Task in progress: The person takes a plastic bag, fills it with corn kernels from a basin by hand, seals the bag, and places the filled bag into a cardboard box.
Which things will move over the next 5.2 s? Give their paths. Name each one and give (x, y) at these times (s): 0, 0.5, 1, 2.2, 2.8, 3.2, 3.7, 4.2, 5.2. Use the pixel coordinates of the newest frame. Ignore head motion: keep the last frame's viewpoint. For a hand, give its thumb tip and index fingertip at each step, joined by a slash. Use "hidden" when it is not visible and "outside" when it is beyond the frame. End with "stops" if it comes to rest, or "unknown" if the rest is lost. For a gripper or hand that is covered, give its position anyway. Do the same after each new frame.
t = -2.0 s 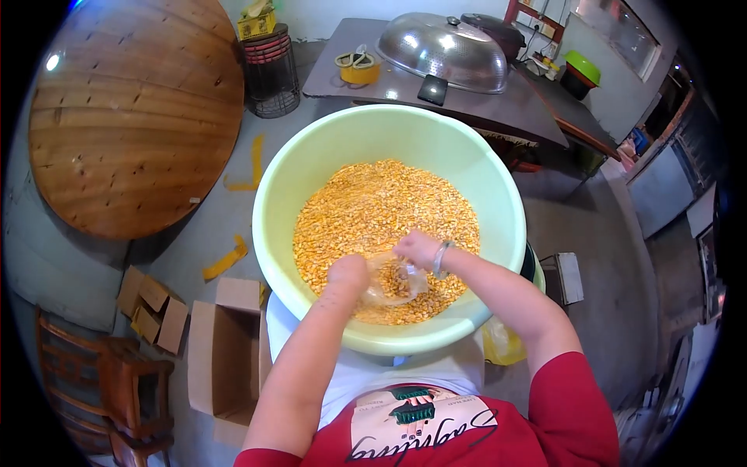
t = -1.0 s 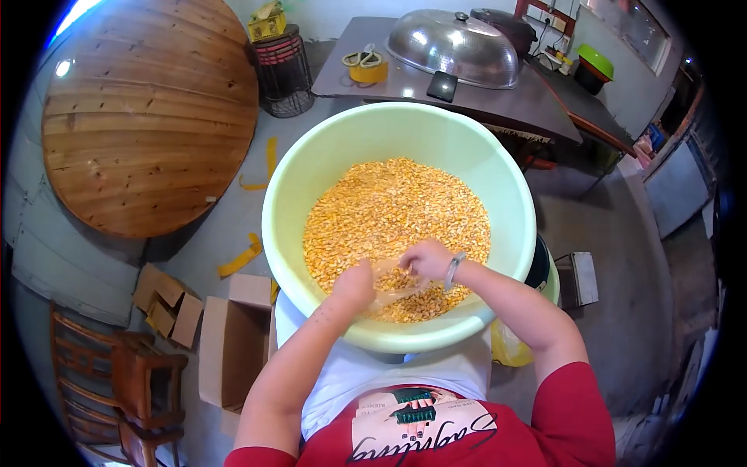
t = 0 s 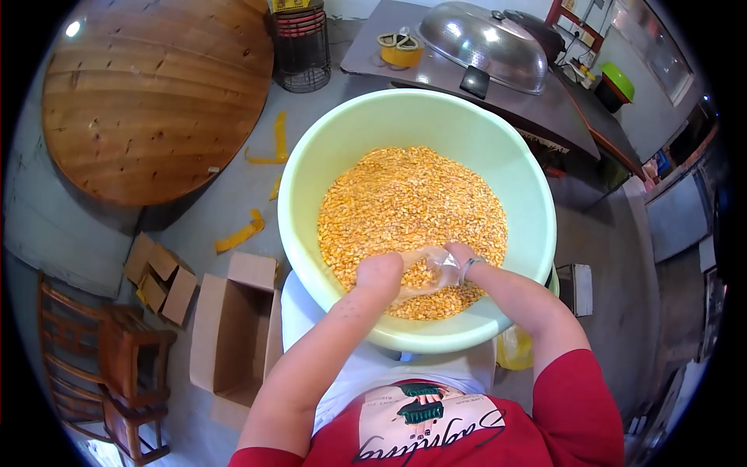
clear plastic bag: (425, 272) (428, 272) (415, 272) (421, 271) (415, 273) (416, 275) (400, 291) (416, 275) (415, 276)
left hand: (392, 274)/(392, 270) (393, 265)/(391, 266) (394, 265)/(391, 264) (397, 268)/(389, 269) (386, 270)/(385, 268) (385, 272)/(383, 269) (379, 276)/(376, 270) (388, 268)/(381, 265) (386, 263)/(386, 261)
right hand: (444, 249)/(442, 255) (449, 229)/(451, 238) (418, 249)/(420, 255) (435, 265)/(441, 265) (423, 242)/(428, 250) (403, 301)/(407, 300) (385, 264)/(384, 269) (450, 231)/(444, 226) (437, 223)/(441, 239)

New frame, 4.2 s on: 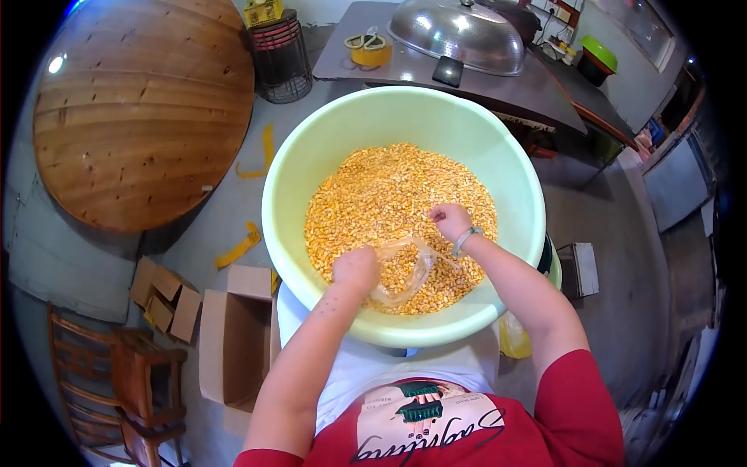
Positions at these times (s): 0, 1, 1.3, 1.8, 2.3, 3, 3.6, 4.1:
right hand: (435, 224)/(428, 219) (418, 217)/(423, 232) (375, 262)/(384, 271) (409, 243)/(401, 245) (444, 223)/(435, 225) (427, 262)/(435, 260) (426, 221)/(432, 233) (382, 248)/(389, 253)

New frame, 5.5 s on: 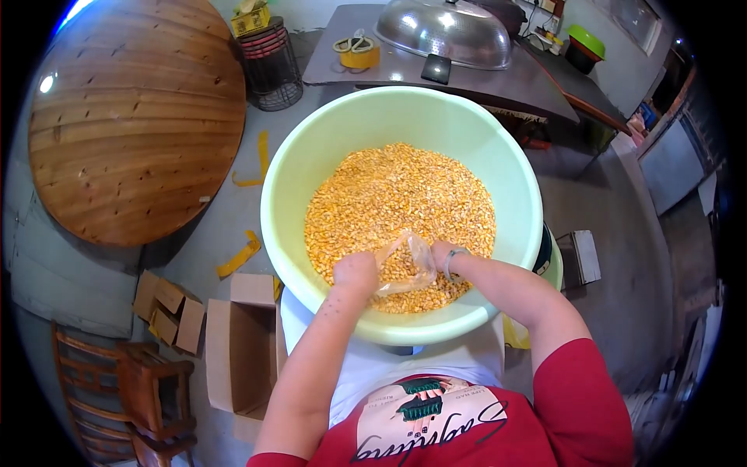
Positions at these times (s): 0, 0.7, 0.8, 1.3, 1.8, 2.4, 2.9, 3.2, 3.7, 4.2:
clear plastic bag: (405, 264) (404, 262) (401, 268) (394, 276) (397, 261) (400, 263) (398, 263) (397, 264) (394, 275) (396, 259)
left hand: (370, 274)/(368, 272) (372, 268)/(363, 267) (370, 267)/(362, 265) (370, 275)/(368, 270) (366, 271)/(363, 269) (368, 269)/(367, 268) (367, 268)/(367, 267) (369, 268)/(366, 265) (366, 268)/(364, 266) (371, 259)/(368, 257)
right hand: (425, 262)/(433, 260) (414, 229)/(424, 238) (395, 245)/(405, 250) (364, 253)/(364, 258) (426, 219)/(419, 221) (427, 248)/(430, 253) (423, 253)/(433, 255) (411, 231)/(416, 242) (370, 246)/(376, 251) (414, 244)/(414, 235)

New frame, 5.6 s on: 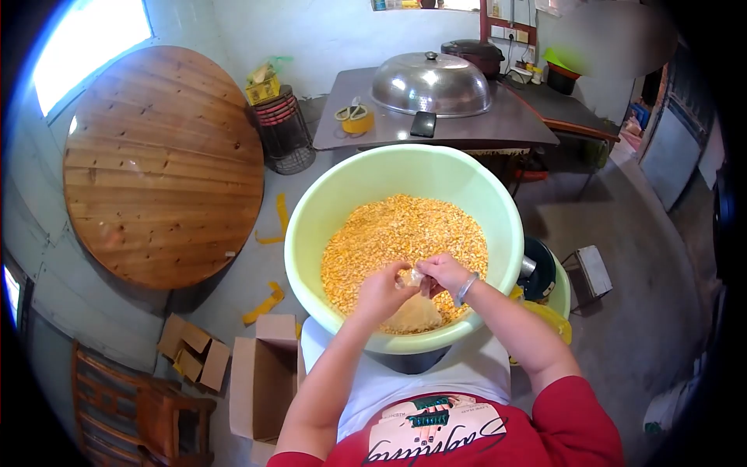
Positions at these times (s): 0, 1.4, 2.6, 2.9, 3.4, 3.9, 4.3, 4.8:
left hand: (413, 283)/(407, 271) (411, 262)/(411, 253) (395, 270)/(394, 270) (397, 276)/(403, 271) (388, 276)/(388, 276) (379, 282)/(375, 285) (366, 289)/(365, 291) (409, 268)/(405, 262)
right hand: (418, 263)/(418, 278) (403, 284)/(402, 286) (403, 277)/(398, 273) (405, 272)/(402, 273) (401, 273)/(397, 271) (415, 264)/(418, 272) (422, 268)/(428, 273) (406, 273)/(403, 274)

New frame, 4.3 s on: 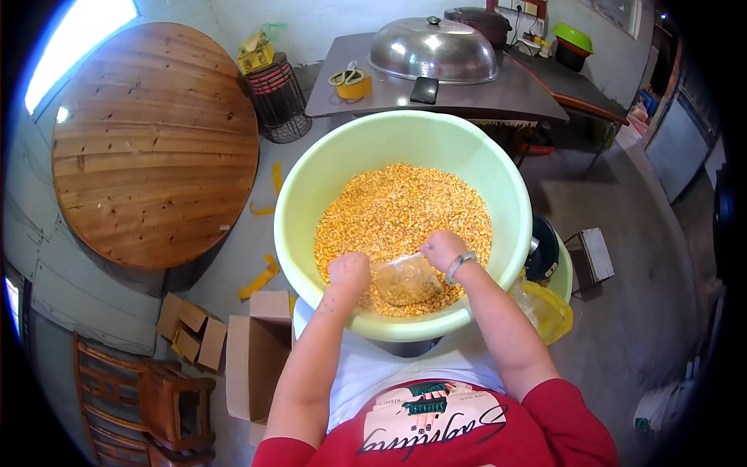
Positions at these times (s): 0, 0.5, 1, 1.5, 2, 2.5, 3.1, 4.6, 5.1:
clear plastic bag: (405, 281) (411, 284) (407, 286) (394, 275) (275, 275) (231, 343) (283, 342) stops
left hand: (360, 269)/(360, 270) (407, 248)/(403, 241) (404, 269)/(403, 264) (388, 260)/(388, 261) (253, 256)/(260, 260) (228, 336)/(231, 339) (290, 345)/(290, 344) (299, 366)/(294, 363) (295, 371)/(292, 366)
right hand: (422, 246)/(427, 252) (404, 253)/(401, 254) (404, 252)/(402, 254) (406, 233)/(403, 237) (403, 240)/(402, 246) (402, 246)/(402, 252) (413, 250)/(412, 257) (406, 304)/(405, 294) (409, 298)/(408, 292)

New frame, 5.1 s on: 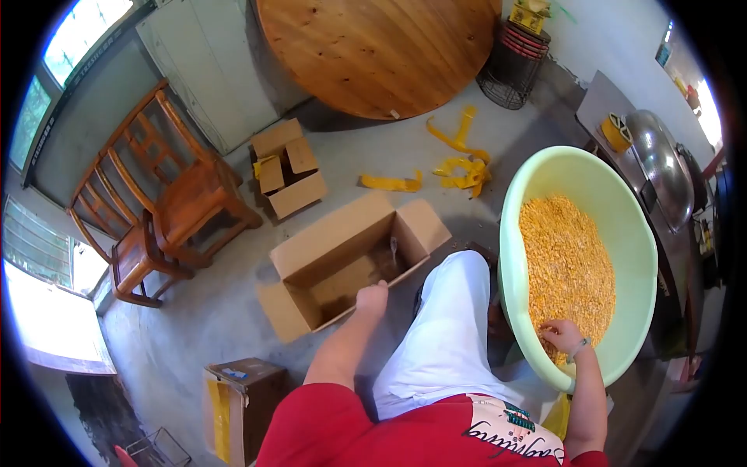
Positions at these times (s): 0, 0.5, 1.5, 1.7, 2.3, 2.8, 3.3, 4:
clear plastic bag: hidden hidden hidden hidden hidden hidden (562, 415) (634, 394)
left hand: (379, 298)/(380, 290) (369, 303)/(364, 287) (422, 300)/(422, 282) (527, 323)/(541, 314) (587, 399)/(599, 383) (587, 396)/(597, 381) (585, 397)/(593, 382) (600, 389)/(618, 356)
right hand: (545, 335)/(544, 328) (546, 335)/(544, 330) (541, 348)/(543, 338) (554, 355)/(553, 343) (603, 412)/(603, 409) (554, 394)/(562, 394) (567, 424)/(565, 421) (641, 407)/(636, 403)

